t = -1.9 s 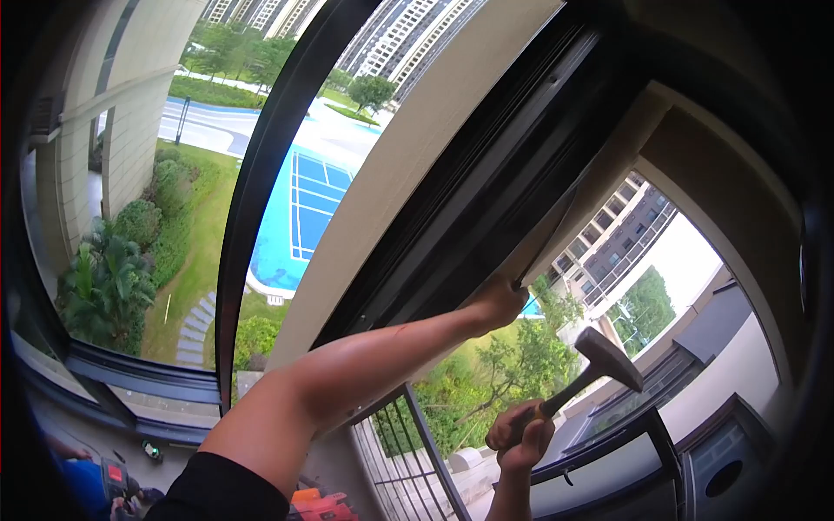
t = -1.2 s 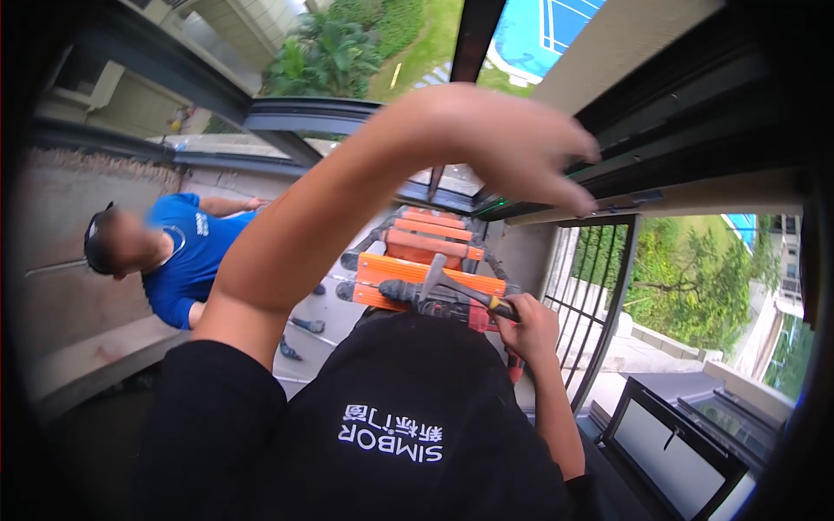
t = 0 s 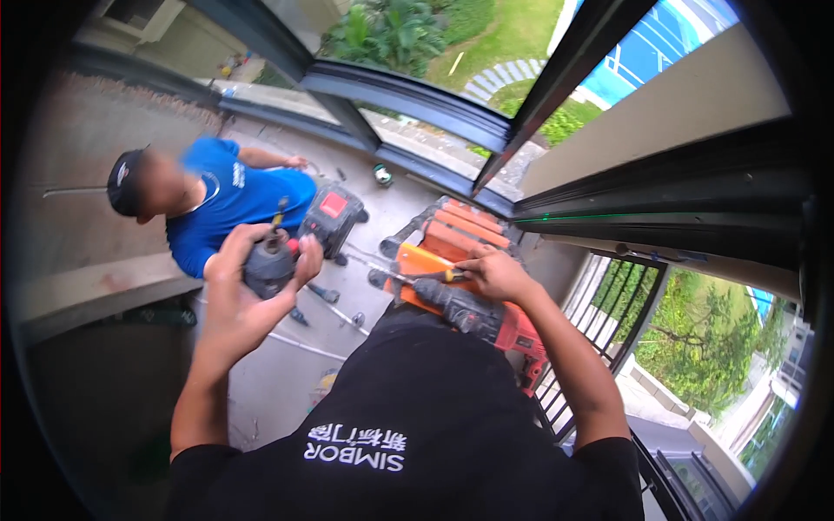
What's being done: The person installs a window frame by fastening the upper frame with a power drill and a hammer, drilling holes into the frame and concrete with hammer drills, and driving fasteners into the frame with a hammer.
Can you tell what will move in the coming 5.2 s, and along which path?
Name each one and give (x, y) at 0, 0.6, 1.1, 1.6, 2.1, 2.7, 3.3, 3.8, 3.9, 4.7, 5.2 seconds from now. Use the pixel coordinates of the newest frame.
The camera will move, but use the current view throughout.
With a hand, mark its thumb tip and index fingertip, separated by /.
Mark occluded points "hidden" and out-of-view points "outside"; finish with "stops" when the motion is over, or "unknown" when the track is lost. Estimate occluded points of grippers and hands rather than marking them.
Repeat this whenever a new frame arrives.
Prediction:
grey and red cordless impact driver: (287, 254) (676, 319) hidden hidden hidden hidden hidden hidden hidden hidden hidden
left hand: (289, 284)/(276, 233) (713, 362)/(691, 266) unknown
right hand: (470, 278)/(458, 269) (643, 306)/(693, 276) unknown

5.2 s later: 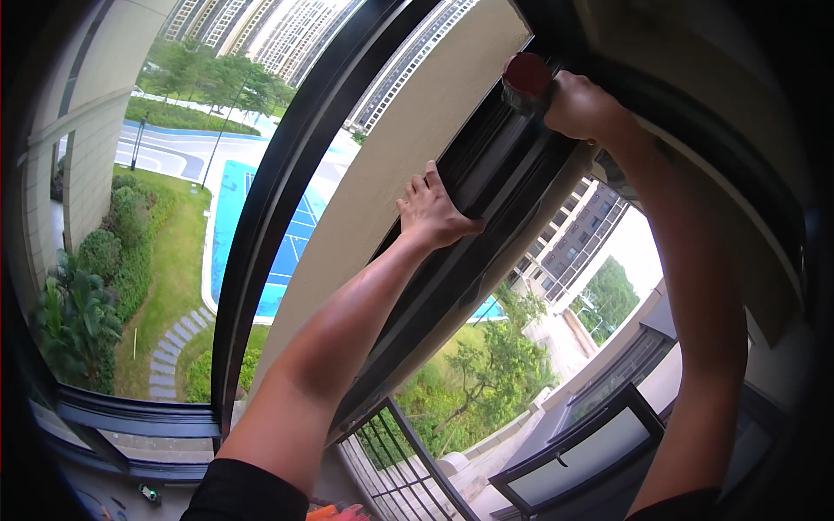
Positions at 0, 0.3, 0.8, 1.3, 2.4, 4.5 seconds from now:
grey and red cordless impact driver: (545, 95) (534, 91) (544, 86) (521, 238) (328, 371) (286, 384)
left hand: (477, 227)/(427, 164) (477, 226)/(427, 164) (482, 227)/(431, 163) (511, 355)/(469, 296) (348, 376)/(337, 355) (313, 399)/(302, 378)
right hand: (553, 112)/(559, 101) (546, 100)/(550, 92) (562, 105)/(560, 105) (509, 264)/(507, 236) (520, 277)/(531, 277) (431, 337)/(435, 331)

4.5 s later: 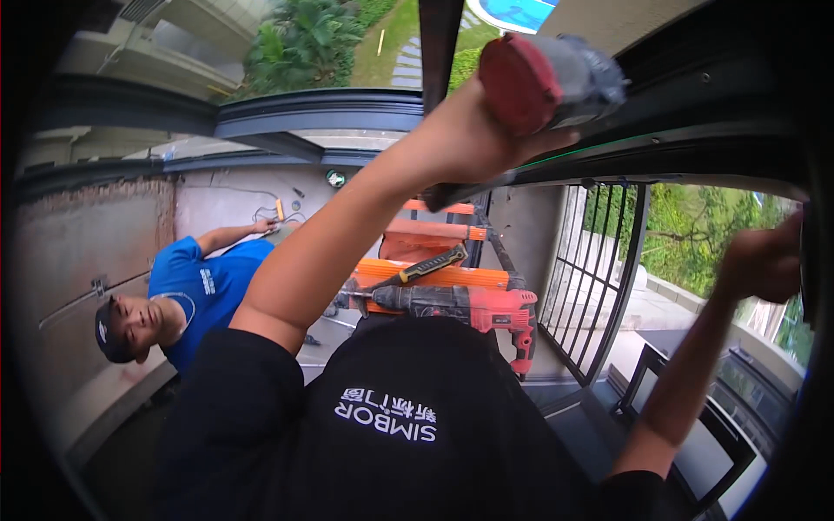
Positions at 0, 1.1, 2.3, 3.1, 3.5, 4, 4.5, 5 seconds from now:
hammer with black and yellow handle: (414, 272) (553, 199) (680, 152) (559, 201) (438, 268) (424, 261) (493, 229) (699, 173)
grey and red cordless impact driver: (534, 98) (351, 282) (369, 263) (368, 265) (340, 263) (348, 277) (343, 278) (358, 265)
left hand: (570, 146)/(568, 101) (371, 296)/(367, 287) (384, 280)/(380, 271) (384, 280)/(374, 273) (360, 274)/(350, 263) (372, 289)/(363, 270) (371, 291)/(369, 273) (379, 278)/(375, 262)
right hand: (785, 213)/(789, 207) (546, 254)/(564, 252) (649, 223)/(657, 237) (576, 259)/(596, 257) (466, 285)/(484, 275) (446, 277)/(456, 266) (511, 280)/(526, 270) (667, 222)/(670, 240)

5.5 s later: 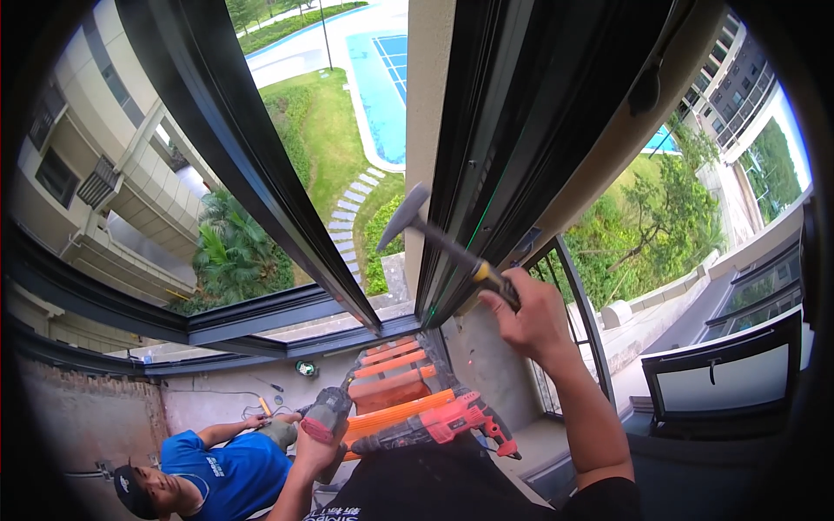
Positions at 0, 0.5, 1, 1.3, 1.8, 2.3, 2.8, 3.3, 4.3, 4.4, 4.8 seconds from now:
hammer with black and yellow handle: (456, 253) (422, 368) (405, 357) (434, 307) (437, 303) (442, 348) (446, 342) (489, 280) (361, 420) stops
grey and red cordless impact driver: (327, 419) (316, 409) (305, 427) (300, 437) (288, 438) (289, 430) (272, 437) (283, 435) (259, 469) (254, 470) (260, 474)
left hand: (348, 424)/(342, 411) (341, 414)/(333, 400) (326, 416)/(324, 420) (311, 425)/(313, 427) (305, 429)/(304, 414) (311, 428)/(314, 420) (307, 436)/(309, 423) (317, 439)/(316, 421) (270, 464)/(269, 468) (263, 465)/(263, 468) (264, 471)/(260, 468)
right hand: (487, 292)/(508, 293) (453, 391)/(472, 385) (428, 372)/(445, 368) (451, 321)/(468, 323) (449, 322)/(466, 322) (459, 369)/(474, 363) (454, 362)/(463, 357) (484, 306)/(480, 316) (393, 417)/(405, 404) (391, 416)/(402, 402) (394, 420)/(399, 409)

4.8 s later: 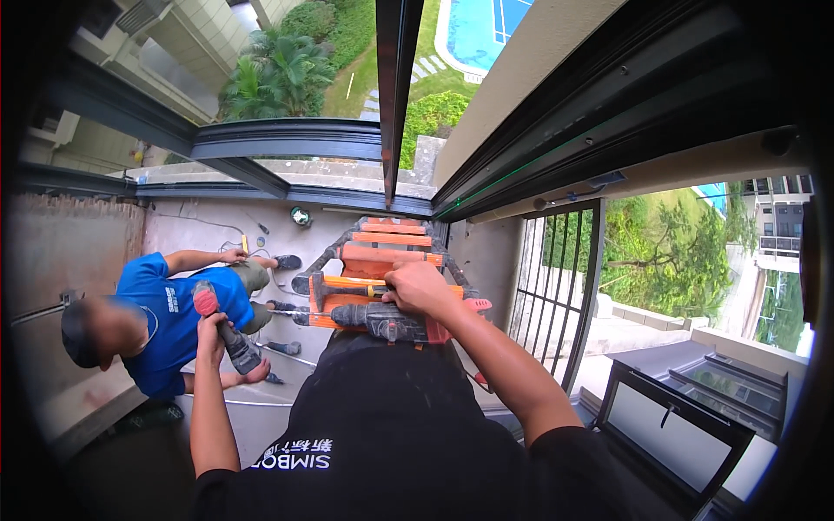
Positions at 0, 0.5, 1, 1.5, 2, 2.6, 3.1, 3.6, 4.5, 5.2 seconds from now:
hammer with black and yellow handle: (354, 288) (355, 288) (355, 275) (388, 269) (388, 285) (323, 216) (305, 220) hidden hidden hidden
grey and red cordless impact driver: (218, 317) (210, 306) (209, 284) (245, 350) (245, 350) (245, 350) (245, 350) hidden hidden hidden
red and black rotary hammer drill: (410, 324) (410, 324) (410, 324) (424, 324) (423, 316) (407, 318) (420, 318) (419, 321) (449, 287) (451, 299)
left hand: (223, 313)/(220, 308) (223, 303)/(215, 294) (208, 280)/(202, 275) (403, 351)/(410, 301) (395, 351)/(390, 299) (408, 351)/(405, 315) (401, 342)/(407, 309) (323, 360)/(322, 363) (331, 284)/(326, 272) (328, 290)/(319, 270)
right hand: (387, 296)/(396, 285) (384, 298)/(393, 284) (384, 274)/(391, 261) (407, 270)/(414, 263) (399, 298)/(408, 301) (344, 234)/(345, 235) (356, 241)/(373, 242) (425, 352)/(418, 295) (444, 315)/(460, 268) (446, 302)/(469, 278)

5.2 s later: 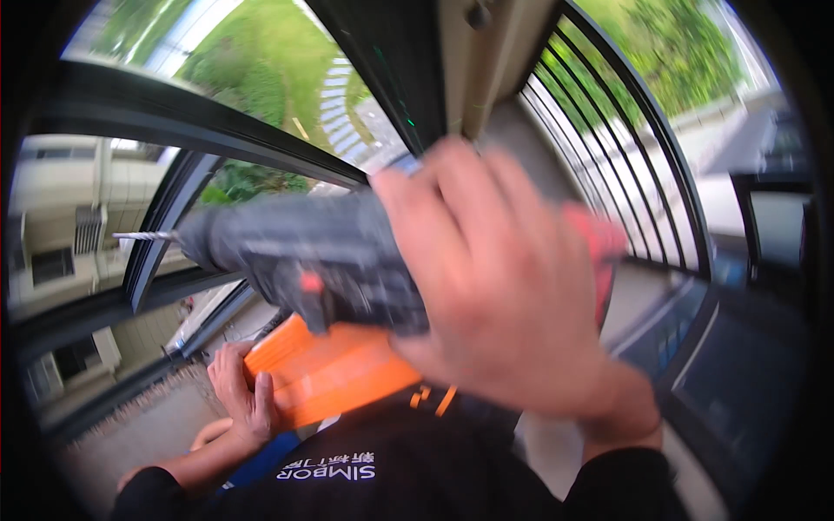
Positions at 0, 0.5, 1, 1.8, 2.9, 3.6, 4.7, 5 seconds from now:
red and black rotary hammer drill: (410, 267) (405, 285) (579, 433) outside outside outside (458, 294) (443, 248)
orange and black stepladder: (332, 365) (332, 365) (332, 365) (371, 355) outside (540, 490) (535, 453) (535, 453)
left hand: (270, 374)/(253, 351) (240, 371)/(242, 343) (245, 357)/(259, 341) (278, 264)/(332, 256) outside outside/(623, 515) (459, 227)/(471, 247) (444, 181)/(456, 203)
right hand: (418, 276)/(405, 185) (453, 324)/(458, 297) (565, 447)/(596, 407) outside outside outside (434, 342)/(444, 331) (432, 296)/(439, 288)

